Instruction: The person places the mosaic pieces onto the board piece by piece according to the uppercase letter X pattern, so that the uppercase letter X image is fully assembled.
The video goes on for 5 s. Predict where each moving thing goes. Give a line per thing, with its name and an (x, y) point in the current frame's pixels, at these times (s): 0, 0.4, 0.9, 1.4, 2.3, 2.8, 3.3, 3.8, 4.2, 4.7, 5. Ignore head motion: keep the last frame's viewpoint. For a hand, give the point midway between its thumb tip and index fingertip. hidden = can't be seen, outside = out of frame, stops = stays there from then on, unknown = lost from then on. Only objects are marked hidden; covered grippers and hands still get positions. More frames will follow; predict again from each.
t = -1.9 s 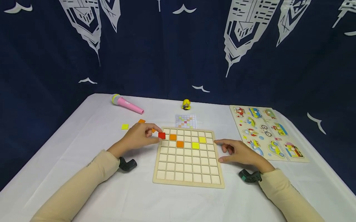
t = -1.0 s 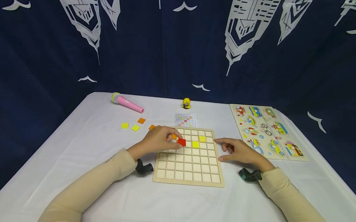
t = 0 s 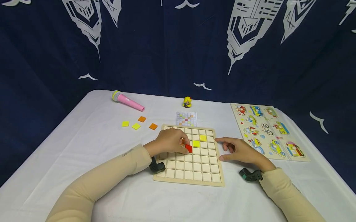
yellow square tile: (125, 123) (125, 123) (125, 123) (125, 123) (125, 123) (125, 123) (125, 123) (125, 124) (126, 122) (137, 121) (146, 125)
left hand: (192, 150) (192, 151) (190, 148) (183, 147) (155, 129) (138, 120) (127, 120) (128, 125) (129, 123) (139, 122) (148, 125)

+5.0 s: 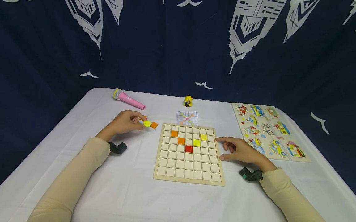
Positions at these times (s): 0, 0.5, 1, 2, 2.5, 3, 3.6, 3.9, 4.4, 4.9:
yellow square tile: (147, 123) (160, 130) (170, 140) (181, 155) stops
left hand: (148, 124) (162, 131) (172, 141) (182, 156) (182, 155) (178, 142) (162, 124) (158, 123) stops

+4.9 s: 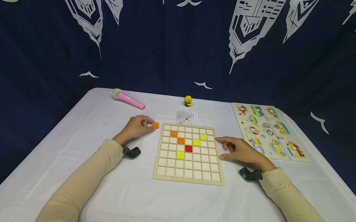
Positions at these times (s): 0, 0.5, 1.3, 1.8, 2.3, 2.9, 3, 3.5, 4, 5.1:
orange square tile: (155, 125) (163, 126) (181, 143) (191, 150) (196, 156) stops
left hand: (158, 126) (165, 127) (184, 144) (194, 152) (198, 157) (200, 158) (200, 158) (196, 150) (176, 141) (140, 122)

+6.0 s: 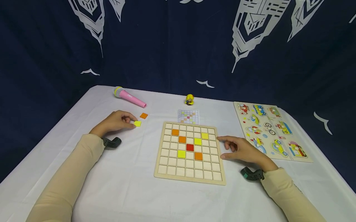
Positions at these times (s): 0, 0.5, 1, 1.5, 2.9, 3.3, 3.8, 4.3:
yellow square tile: (137, 123) (144, 122) (157, 128) (166, 144) (173, 161) stops
left hand: (140, 124) (146, 123) (158, 130) (168, 145) (173, 162) (172, 150) (157, 124) (147, 116)

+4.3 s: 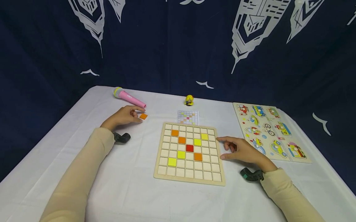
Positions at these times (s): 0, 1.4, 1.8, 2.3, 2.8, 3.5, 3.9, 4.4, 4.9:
orange square tile: (144, 117) (146, 116) (153, 115) (162, 119) (172, 125) (189, 139) (199, 153) (205, 164) (208, 166)
left hand: (147, 117) (147, 117) (155, 116) (164, 120) (174, 126) (190, 140) (201, 154) (207, 165) (209, 168)

